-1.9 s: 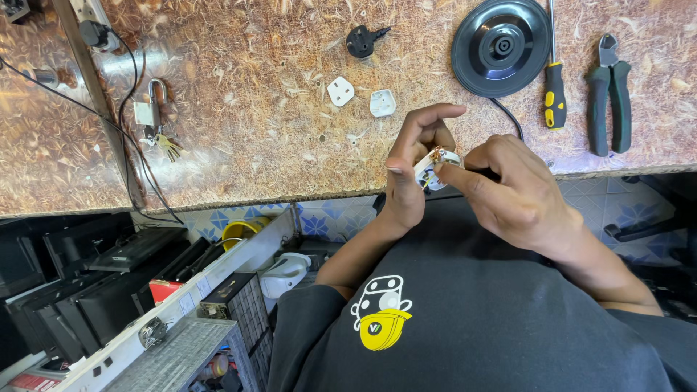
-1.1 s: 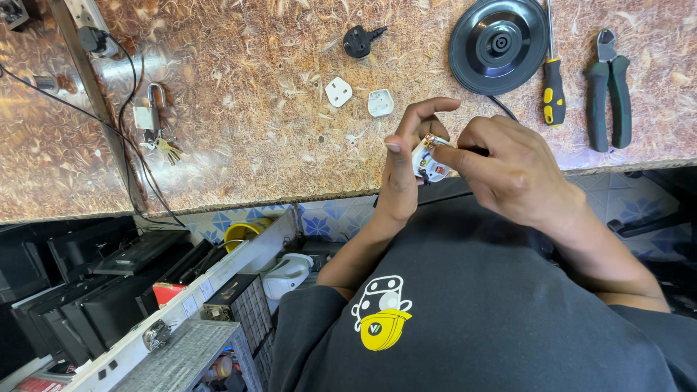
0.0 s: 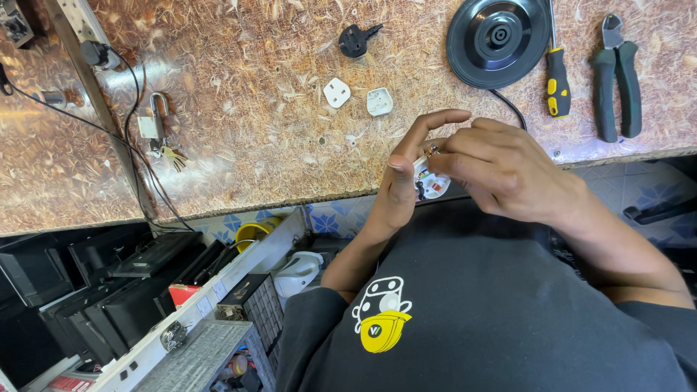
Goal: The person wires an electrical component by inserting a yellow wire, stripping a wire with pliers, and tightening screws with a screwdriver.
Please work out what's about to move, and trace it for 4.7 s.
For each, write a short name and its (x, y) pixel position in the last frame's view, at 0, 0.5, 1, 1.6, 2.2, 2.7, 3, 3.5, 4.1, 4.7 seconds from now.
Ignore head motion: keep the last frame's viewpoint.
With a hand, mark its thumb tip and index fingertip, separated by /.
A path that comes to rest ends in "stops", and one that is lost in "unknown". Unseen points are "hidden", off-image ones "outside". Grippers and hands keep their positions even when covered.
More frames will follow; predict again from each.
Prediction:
open white three-pin plug: (431, 177) (434, 179) (428, 179) (420, 179) (421, 170) (416, 159) (416, 158) (418, 154) (428, 153) (430, 156)
black power cord: (519, 115) (527, 121) (527, 129) (523, 128) (526, 129) (532, 128) (535, 129) (537, 128) (539, 127) (535, 120)
left hand: (393, 152)/(467, 115) (379, 171)/(469, 107) (393, 239)/(434, 112) (399, 234)/(417, 119) (409, 218)/(414, 105) (379, 193)/(412, 86) (384, 191)/(418, 86) (370, 164)/(426, 87) (423, 152)/(454, 110) (421, 156)/(446, 133)
right hand: (442, 167)/(431, 170) (441, 168)/(426, 170) (440, 187)/(435, 178) (436, 190)/(421, 195) (440, 176)/(417, 182) (429, 164)/(415, 167) (425, 164)/(409, 167) (429, 161)/(414, 157) (442, 154)/(428, 148) (451, 154)/(432, 151)

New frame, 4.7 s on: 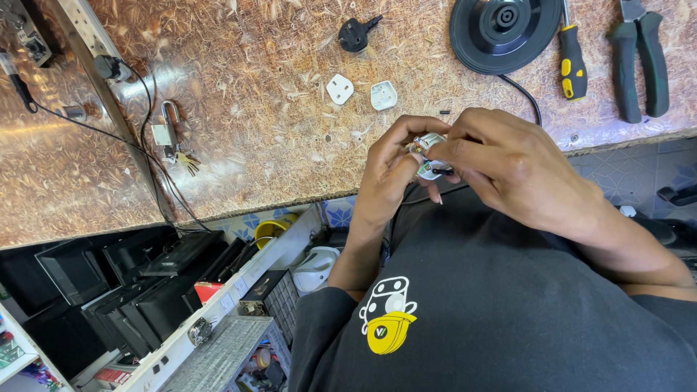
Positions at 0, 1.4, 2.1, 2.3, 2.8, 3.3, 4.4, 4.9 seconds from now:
open white three-pin plug: (429, 155) (429, 141) (431, 135) (431, 134) (436, 134) (443, 148) (437, 148) (435, 127)
black power cord: (537, 112) (530, 113) (522, 104) (514, 101) (459, 187) (470, 189) (471, 188) (465, 187)
left hand: (420, 156)/(445, 130) (424, 153)/(450, 116) (421, 145)/(445, 105) (420, 150)/(442, 100) (421, 165)/(445, 97) (452, 166)/(456, 106) (441, 160)/(436, 104) (440, 152)/(434, 120)
right hand: (451, 152)/(431, 151) (453, 151)/(434, 146) (445, 143)/(426, 135) (455, 135)/(435, 136) (455, 144)/(439, 142) (457, 141)/(460, 129) (451, 145)/(459, 147) (450, 143)/(434, 133)

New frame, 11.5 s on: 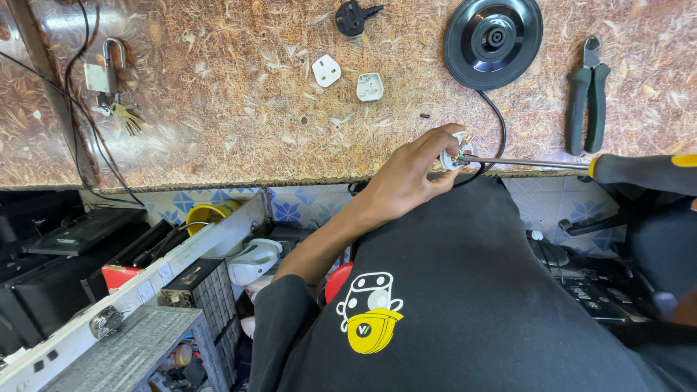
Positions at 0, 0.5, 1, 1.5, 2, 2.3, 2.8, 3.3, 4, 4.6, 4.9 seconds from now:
open white three-pin plug: (456, 152) (453, 154) (430, 135) stops
black and yellow screwdriver: hidden hidden (514, 131) (488, 130) (485, 125) (467, 123) (465, 122) (463, 112) (469, 126) (459, 122) (475, 139)
black power cord: (484, 171) (478, 173) (453, 173) stops
left hand: (453, 170)/(455, 155) (451, 172)/(451, 157) (433, 152)/(435, 138) stops

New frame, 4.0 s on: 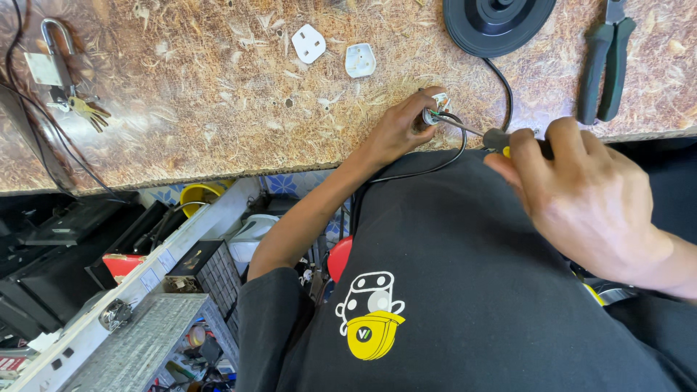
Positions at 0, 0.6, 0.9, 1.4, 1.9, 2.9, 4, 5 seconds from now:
open white three-pin plug: (435, 110) (434, 109) (434, 111) (474, 74) (521, 103) (496, 127) (518, 118) (518, 104)
black and yellow screwdriver: (494, 139) (484, 141) (502, 157) (659, 74) (560, 116) (579, 226) stops
black power cord: (460, 152) (458, 152) (460, 152) (486, 146) (522, 170) (490, 182) (497, 186) (494, 176)
left hand: (436, 128)/(436, 112) (436, 128)/(434, 112) (436, 128)/(434, 114) (473, 103)/(464, 86) (516, 134)/(520, 93) (483, 160)/(511, 104) (495, 139)/(503, 105) (502, 123)/(500, 90)
right hand: (487, 155)/(537, 150) (515, 148)/(509, 140) (499, 143)/(544, 139) (637, 91)/(652, 68) (524, 109)/(546, 88) (519, 142)/(519, 116) (522, 148)/(512, 137) (553, 125)/(540, 116)

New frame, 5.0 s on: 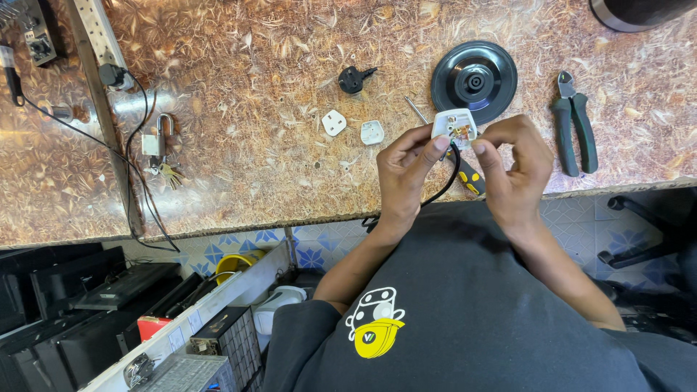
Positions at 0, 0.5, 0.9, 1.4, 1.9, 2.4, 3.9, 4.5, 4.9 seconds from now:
open white three-pin plug: (455, 128) (464, 141) (466, 146) (469, 156) (468, 150) (468, 142) (461, 142) (463, 150) (464, 150)
left hand: (446, 141)/(445, 123) (456, 149)/(461, 134) (459, 153)/(464, 136) (460, 155)/(468, 141) (458, 152)/(465, 137) (460, 145)/(463, 132) (463, 148)/(460, 126) (452, 148)/(465, 126) (446, 150)/(463, 134)
right hand: (479, 138)/(472, 135) (478, 141)/(475, 133) (487, 143)/(477, 138) (494, 159)/(483, 158) (484, 150)/(485, 136) (476, 151)/(470, 125) (475, 141)/(466, 138) (475, 141)/(471, 140) (482, 136)/(476, 135)

